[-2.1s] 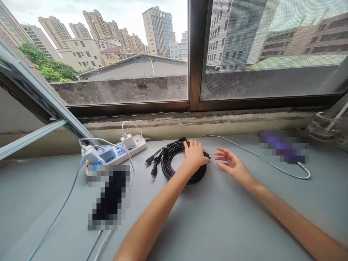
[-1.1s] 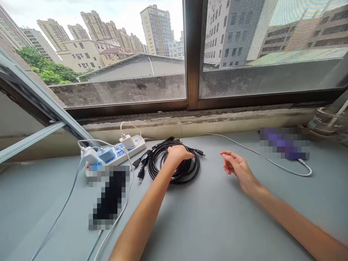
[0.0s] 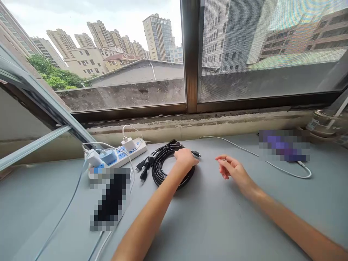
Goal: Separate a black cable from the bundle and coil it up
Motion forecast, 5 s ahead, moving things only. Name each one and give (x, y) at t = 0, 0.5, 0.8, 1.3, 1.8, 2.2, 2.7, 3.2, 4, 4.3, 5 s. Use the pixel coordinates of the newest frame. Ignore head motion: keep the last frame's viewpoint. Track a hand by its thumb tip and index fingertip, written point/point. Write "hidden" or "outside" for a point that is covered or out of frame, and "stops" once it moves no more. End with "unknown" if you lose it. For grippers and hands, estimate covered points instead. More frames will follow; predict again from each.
short black cable: hidden hidden hidden (157, 155) (130, 145) (88, 100) hidden hidden (124, 97) (165, 110) (187, 110)
large coil of black cable: (173, 166) (165, 164) (165, 165) (164, 166) (161, 167) stops
left hand: (195, 161)/(189, 158) (188, 143)/(176, 154) (183, 142)/(175, 156) (173, 145)/(172, 153) (121, 108)/(124, 127) (35, 64)/(104, 108) unknown
right hand: (217, 160)/(215, 161) (215, 161)/(213, 163) (213, 164)/(210, 166) (211, 164)/(209, 167) (206, 170)/(204, 174) (205, 170)/(204, 174) (171, 149)/(163, 145) (165, 132)/(169, 117) (201, 108)/(193, 116) (217, 103)/(220, 113) (271, 79)/(228, 78)

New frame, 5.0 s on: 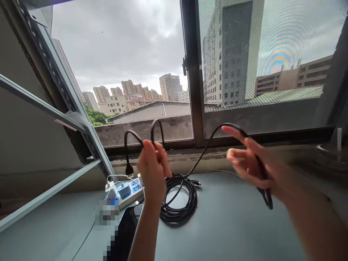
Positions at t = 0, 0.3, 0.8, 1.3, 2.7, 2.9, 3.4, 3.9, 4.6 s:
short black cable: (201, 154) (231, 177) (267, 163) (241, 162) (239, 169) (235, 170) (223, 162) (207, 163) (212, 160)
left hand: (150, 139)/(165, 157) (233, 175)/(229, 202) (195, 189)/(186, 193) (201, 183)/(191, 188) (193, 162)/(190, 175) (204, 155)/(209, 169) (177, 142)/(185, 140) (182, 144)/(189, 148) (186, 147)/(193, 155)
right hand: (244, 138)/(225, 131) (218, 148)/(220, 134) (239, 138)/(246, 121) (228, 146)/(228, 134) (222, 152)/(220, 144) (218, 154)/(214, 145) (244, 131)/(233, 129) (209, 165)/(217, 137) (218, 155)/(219, 139)

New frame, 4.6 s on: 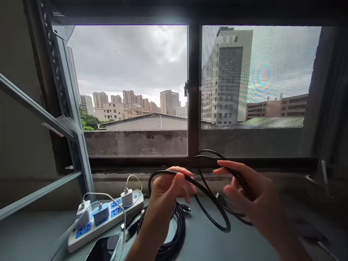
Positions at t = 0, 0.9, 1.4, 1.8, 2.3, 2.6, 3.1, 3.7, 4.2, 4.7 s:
short black cable: (209, 188) (228, 190) (233, 194) (229, 203) (215, 179) (213, 183) (225, 192) (221, 186) (200, 190) (198, 190)
left hand: (184, 172)/(190, 180) (195, 170)/(192, 199) (205, 178)/(208, 199) (227, 197)/(243, 223) (188, 172)/(191, 173) (196, 173)/(196, 175) (189, 167)/(187, 201) (203, 175)/(207, 182) (190, 172)/(188, 178) (182, 167)/(181, 180)
right hand: (216, 183)/(217, 164) (238, 172)/(243, 160) (238, 175)/(234, 167) (221, 203)/(224, 172) (222, 174)/(234, 149) (218, 175)/(227, 151) (236, 173)/(232, 160) (232, 167)/(237, 150) (217, 178)/(235, 198) (216, 178)/(221, 189)

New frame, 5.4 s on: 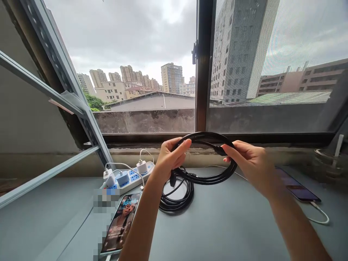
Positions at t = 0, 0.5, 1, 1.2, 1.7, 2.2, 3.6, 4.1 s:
short black cable: (204, 158) (222, 159) (224, 169) (225, 169) (228, 170) (223, 171) (225, 183) (223, 182)
left hand: (193, 140)/(179, 155) (213, 146)/(196, 161) (198, 139)/(183, 164) (202, 137)/(190, 161) (205, 139)/(203, 163) (210, 148)/(205, 160) (214, 183)/(210, 166) (193, 145)/(189, 139)
right hand: (223, 146)/(225, 160) (232, 144)/(234, 147) (223, 154)/(218, 144) (222, 148)/(224, 133) (224, 149)/(231, 140) (223, 143)/(233, 134) (228, 175)/(227, 172) (232, 173)/(232, 171)

